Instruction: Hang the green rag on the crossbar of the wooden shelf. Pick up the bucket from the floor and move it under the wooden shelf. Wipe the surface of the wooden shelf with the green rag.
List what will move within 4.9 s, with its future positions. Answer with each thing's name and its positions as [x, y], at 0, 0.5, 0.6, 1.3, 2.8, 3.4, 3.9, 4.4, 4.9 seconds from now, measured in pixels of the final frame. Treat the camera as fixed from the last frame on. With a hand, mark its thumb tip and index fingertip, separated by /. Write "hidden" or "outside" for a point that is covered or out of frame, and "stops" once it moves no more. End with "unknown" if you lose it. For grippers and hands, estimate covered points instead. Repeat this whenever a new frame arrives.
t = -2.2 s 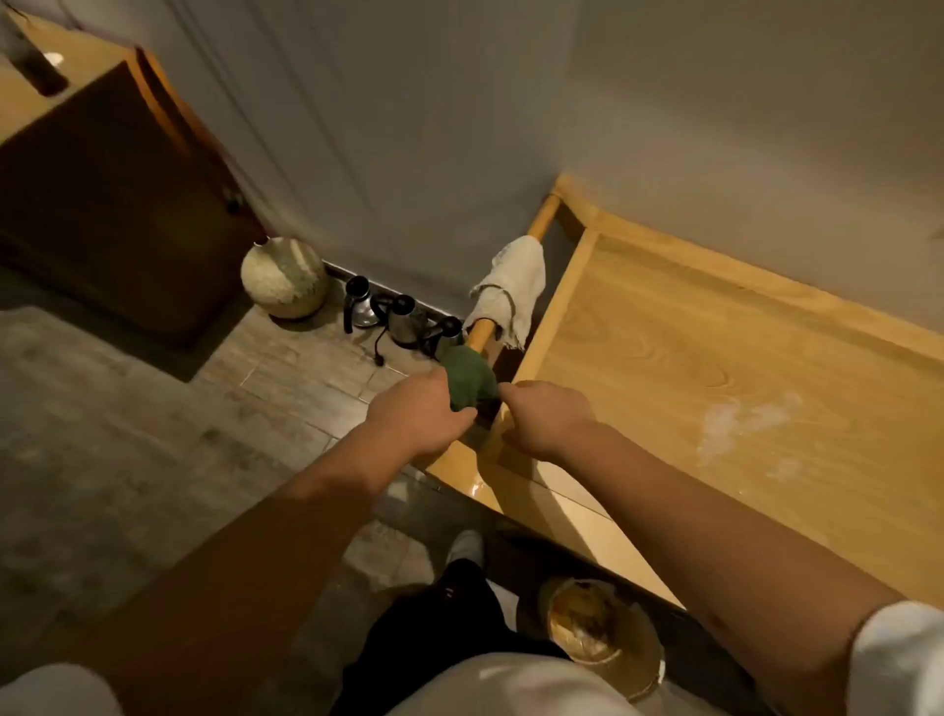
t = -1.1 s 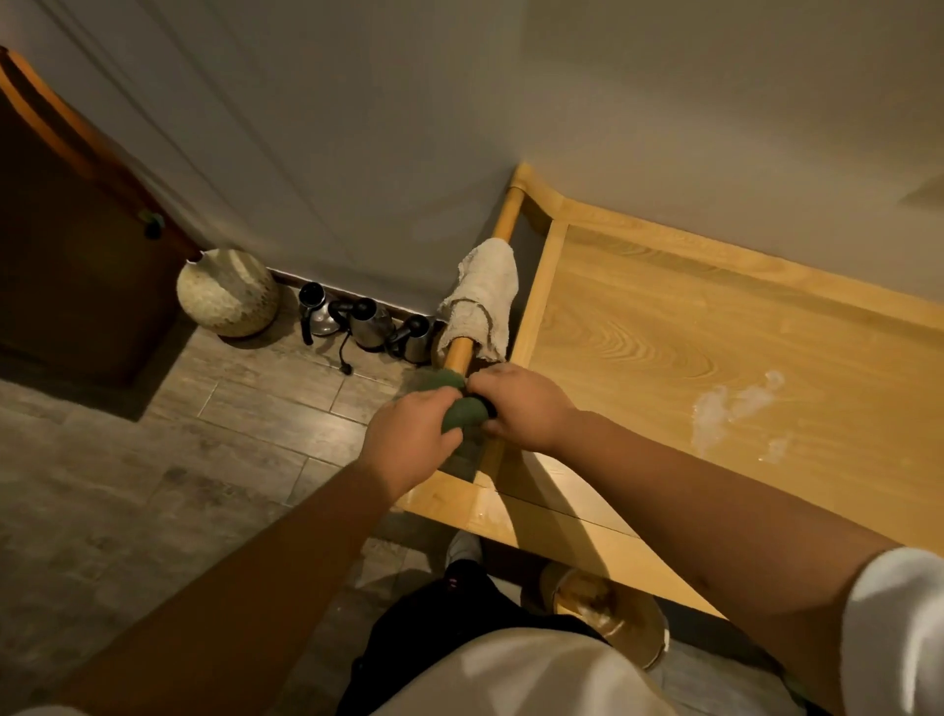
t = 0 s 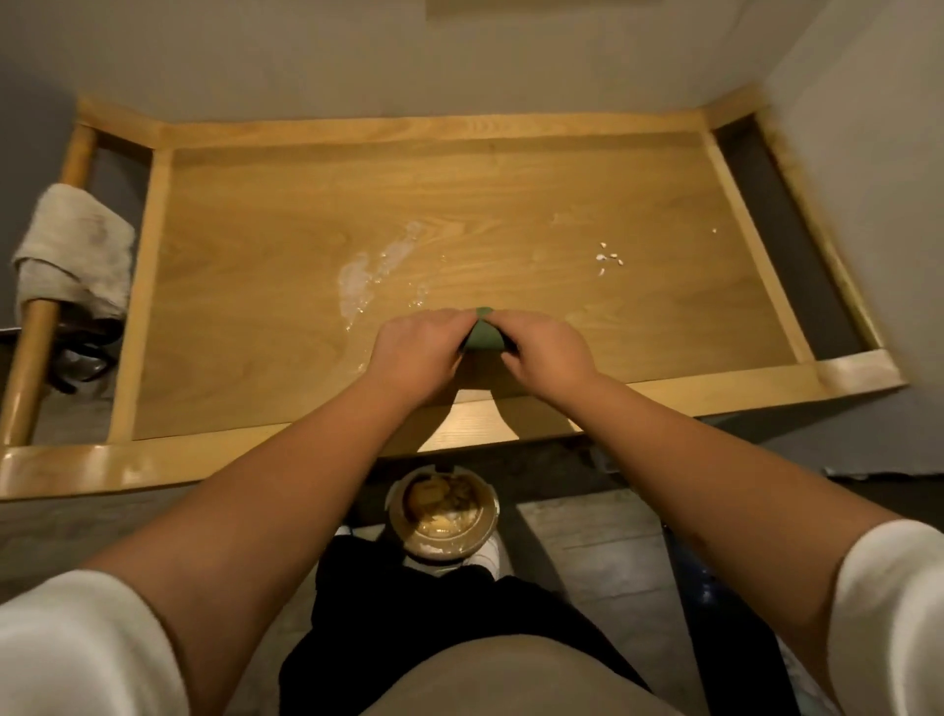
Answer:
green rag: [485, 335] [475, 368] [477, 370] [473, 381] [473, 381] [473, 381] [473, 381] [473, 381] [467, 376]
small beige bucket with scraps: [443, 515] [443, 515] [443, 515] [443, 515] [437, 517] [450, 567] [437, 587] [437, 536] [492, 517]
left hand: [462, 347]/[473, 321] [473, 461]/[463, 387] [471, 462]/[464, 386] [397, 594]/[404, 513] [415, 550]/[413, 548] [443, 617]/[449, 634] [419, 631]/[404, 619] [406, 576]/[401, 577] [483, 569]/[473, 572]
right hand: [502, 357]/[481, 320] [506, 434]/[488, 386] [507, 441]/[490, 388] [441, 603]/[461, 532] [459, 548]/[460, 547] [478, 639]/[480, 612] [485, 647]/[481, 665] [484, 487]/[497, 480] [485, 445]/[448, 389]

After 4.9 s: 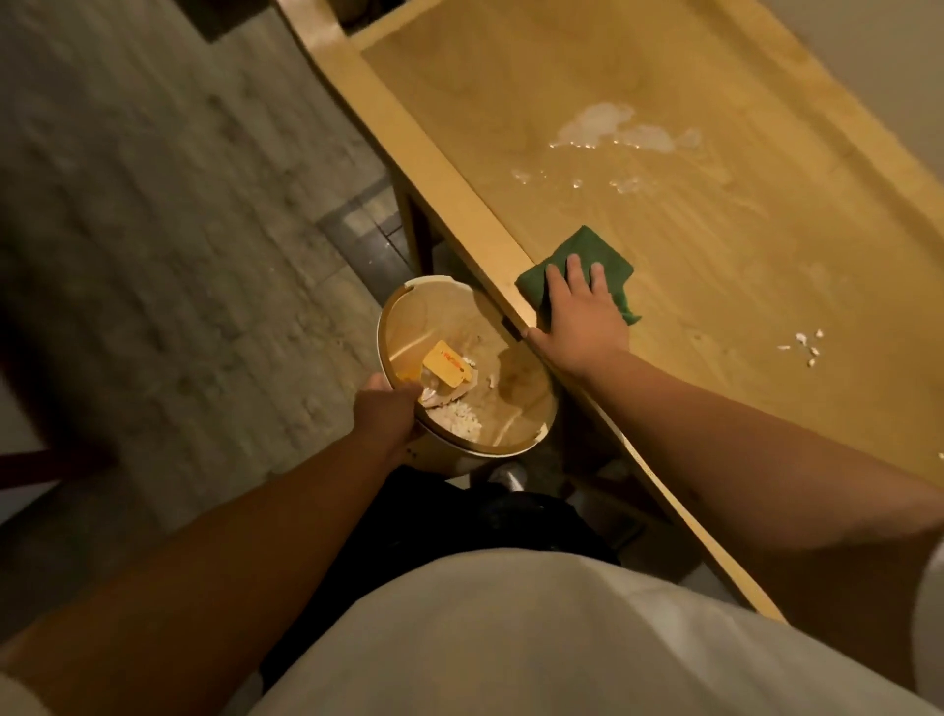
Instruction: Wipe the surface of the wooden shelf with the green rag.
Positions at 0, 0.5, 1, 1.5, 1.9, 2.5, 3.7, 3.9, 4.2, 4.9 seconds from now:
green rag: [578, 272] [585, 335] [607, 364] [741, 407] outside [889, 434] [621, 433] [667, 398] [836, 324] [830, 332]
small beige bucket with scraps: [466, 373] [510, 417] [553, 453] [589, 478] [586, 480] [584, 476] [583, 475] [584, 469] [577, 464] [574, 463]
left hand: [420, 386]/[413, 378] [469, 424]/[460, 424] [523, 461]/[509, 460] [560, 476]/[553, 470] [554, 475]/[555, 467] [555, 462]/[549, 457] [543, 463]/[539, 465] [548, 462]/[541, 463] [543, 456]/[538, 459] [539, 456]/[535, 460]
right hand: [525, 329]/[555, 265] [583, 374]/[570, 363] [607, 397]/[583, 352] [774, 433]/[756, 386] outside [833, 456]/[884, 422] [634, 423]/[619, 420] [701, 385]/[678, 374] [886, 313]/[865, 302] [834, 357]/[838, 359]

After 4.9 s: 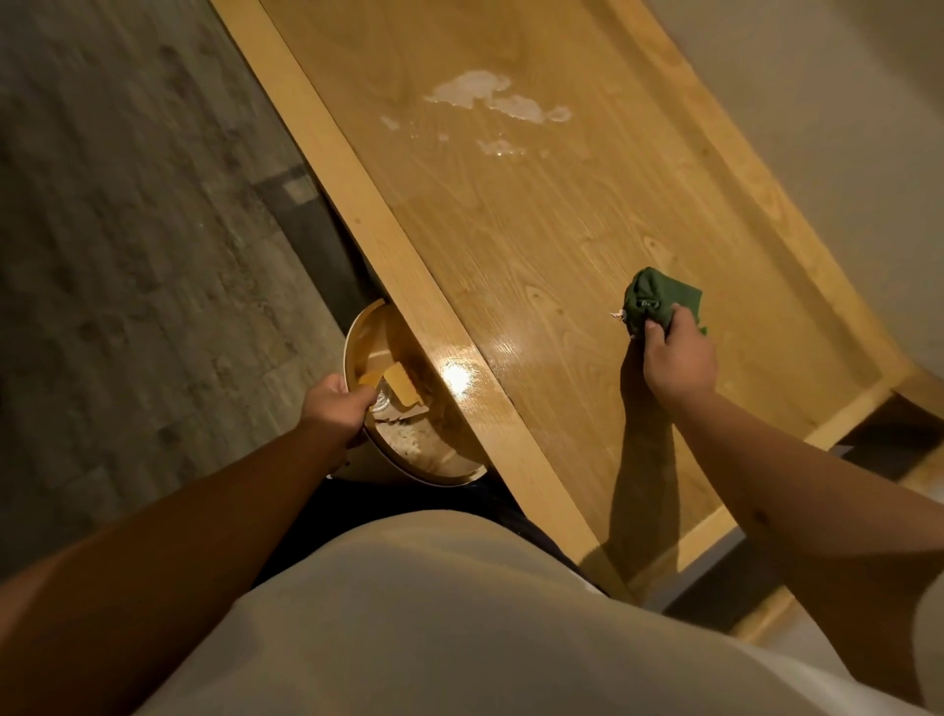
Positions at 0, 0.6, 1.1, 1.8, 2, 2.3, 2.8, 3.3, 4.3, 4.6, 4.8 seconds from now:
green rag: [659, 301] [588, 336] [465, 356] [404, 388] [439, 338] [576, 239] [576, 257] [447, 272] [310, 259] [365, 182] [484, 97]
small beige bucket with scraps: [406, 404] [406, 406] [404, 410] [397, 411] [398, 404] [385, 380] [383, 367] [371, 344] [297, 245] [315, 257] [318, 255]
left hand: [371, 394]/[363, 395] [373, 397]/[360, 398] [372, 397]/[363, 396] [362, 397]/[352, 401] [359, 392]/[351, 395] [355, 378]/[346, 377] [355, 361]/[346, 362] [340, 337]/[331, 336] [279, 245]/[273, 245] [280, 245]/[279, 243] [290, 241]/[282, 240]
right hand: [654, 322]/[663, 327] [575, 357]/[597, 335] [455, 404]/[456, 373] [405, 390]/[404, 378] [449, 326]/[447, 312] [589, 238]/[590, 210] [561, 304]/[563, 252] [444, 316]/[429, 267] [332, 275]/[313, 246] [388, 173]/[387, 152] [499, 101]/[505, 76]

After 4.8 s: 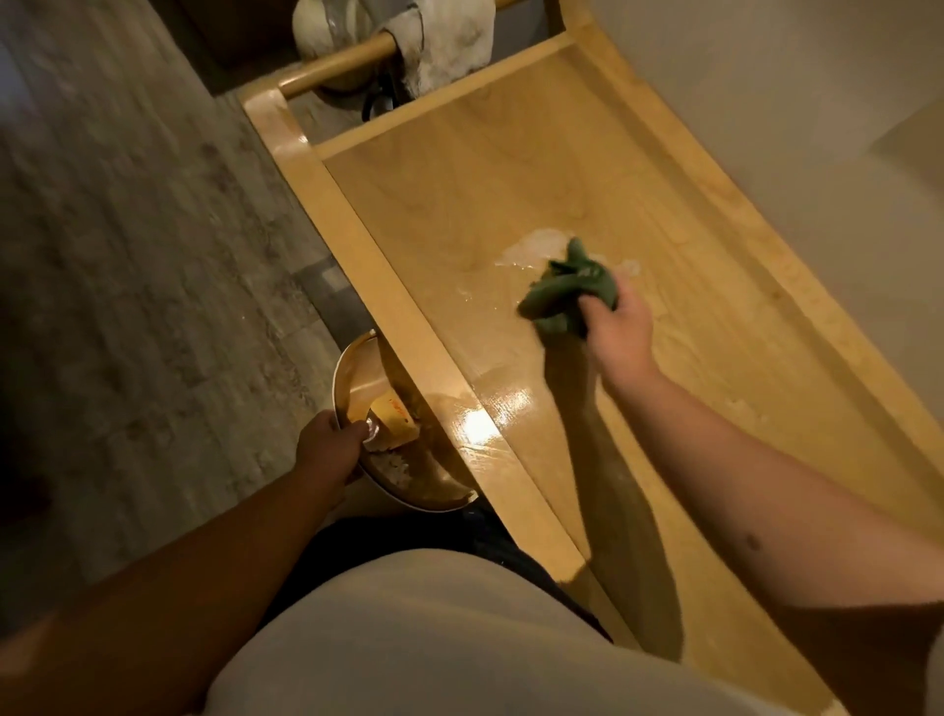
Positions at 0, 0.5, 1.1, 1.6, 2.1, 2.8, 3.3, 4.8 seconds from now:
green rag: [568, 292] [662, 257] [560, 293] [470, 339] [398, 384] [393, 364] [559, 198] [387, 336]
small beige bucket with scraps: [395, 431] [389, 420] [392, 422] [392, 420] [380, 422] [368, 406] [372, 393] [367, 402]
left hand: [368, 421]/[360, 419] [368, 406]/[358, 410] [363, 413]/[352, 420] [366, 407]/[358, 410] [359, 404]/[349, 411] [336, 390]/[321, 401] [345, 380]/[331, 388] [343, 379]/[334, 387]
right hand: [586, 300]/[589, 271] [650, 303]/[655, 249] [581, 330]/[549, 287] [496, 375]/[457, 337] [413, 424]/[388, 405] [414, 363]/[395, 344] [583, 211]/[568, 175] [427, 376]/[377, 332]

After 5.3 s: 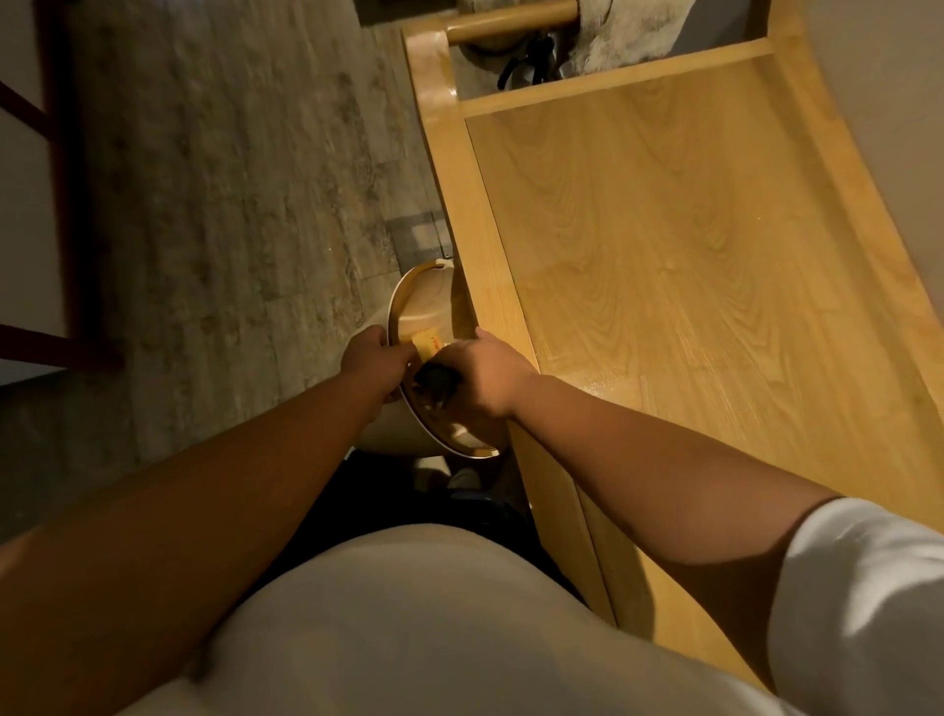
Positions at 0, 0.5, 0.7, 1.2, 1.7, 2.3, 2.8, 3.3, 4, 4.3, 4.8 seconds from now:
green rag: [437, 382] [436, 329] [429, 312] [533, 179] [658, 180] [547, 202] [406, 273] [546, 129] [478, 146] [396, 222] [372, 303]
small beige bucket with scraps: [432, 369] [415, 331] [394, 300] [383, 274] [389, 257] [392, 265] [382, 267] [385, 250] [385, 246] [378, 248] [353, 292]
left hand: [416, 348]/[404, 350] [380, 307]/[380, 311] [360, 285]/[356, 285] [351, 263]/[344, 267] [356, 240]/[347, 252] [354, 251]/[349, 261] [355, 259]/[346, 263] [346, 239]/[342, 239] [341, 234]/[337, 225] [337, 239]/[332, 238] [312, 274]/[313, 279]
right hand: [453, 384]/[429, 362] [437, 327]/[439, 316] [435, 304]/[438, 295] [551, 172]/[555, 159] [645, 223]/[668, 185] [551, 249]/[535, 197] [418, 302]/[404, 280] [560, 127]/[559, 111] [498, 190]/[480, 133] [420, 244]/[395, 212] [383, 307]/[373, 292]

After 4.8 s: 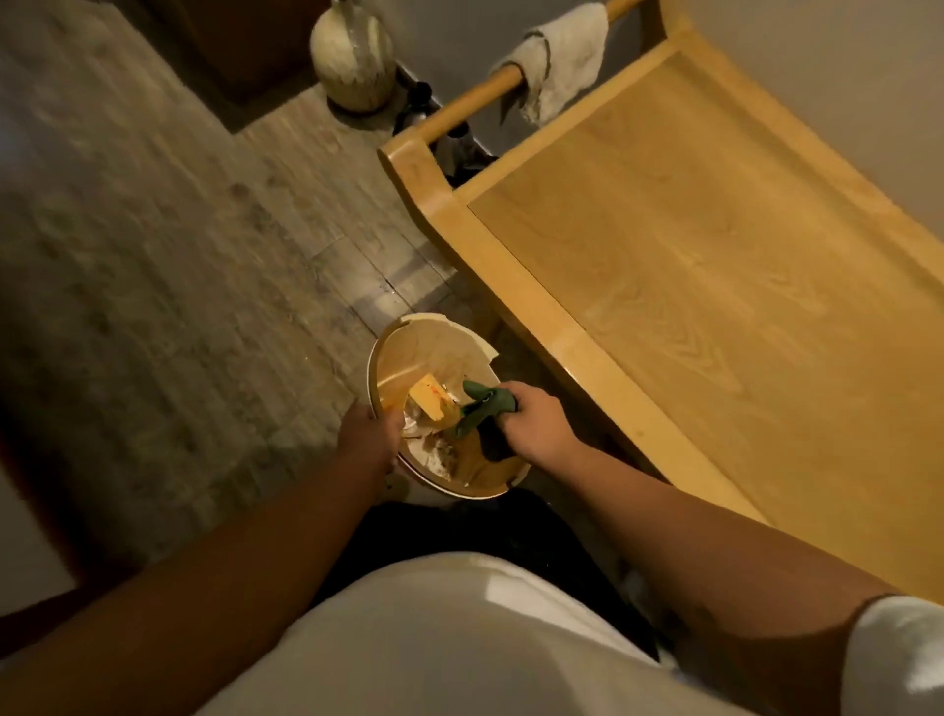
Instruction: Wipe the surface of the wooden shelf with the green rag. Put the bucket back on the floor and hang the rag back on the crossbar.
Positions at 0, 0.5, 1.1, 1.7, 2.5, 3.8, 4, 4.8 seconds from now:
green rag: [487, 413] [528, 531] [572, 528] [556, 523] [581, 560] [519, 471] [425, 384] [427, 146]
small beige bucket with scraps: [441, 407] [453, 465] [504, 475] [505, 482] [511, 501] stops
left hand: [399, 411]/[396, 414] [413, 477]/[408, 470] [484, 494]/[477, 492] [487, 513]/[486, 522] [579, 548]/[583, 537] [481, 405]/[504, 425] [375, 289]/[385, 295] [343, 45]/[370, 57]
right hand: [500, 412]/[482, 403] [542, 534]/[541, 514] [580, 527]/[586, 518] [565, 525]/[566, 512] [581, 557]/[595, 534] [564, 503]/[553, 465] [523, 409]/[504, 407] [515, 153]/[501, 136]

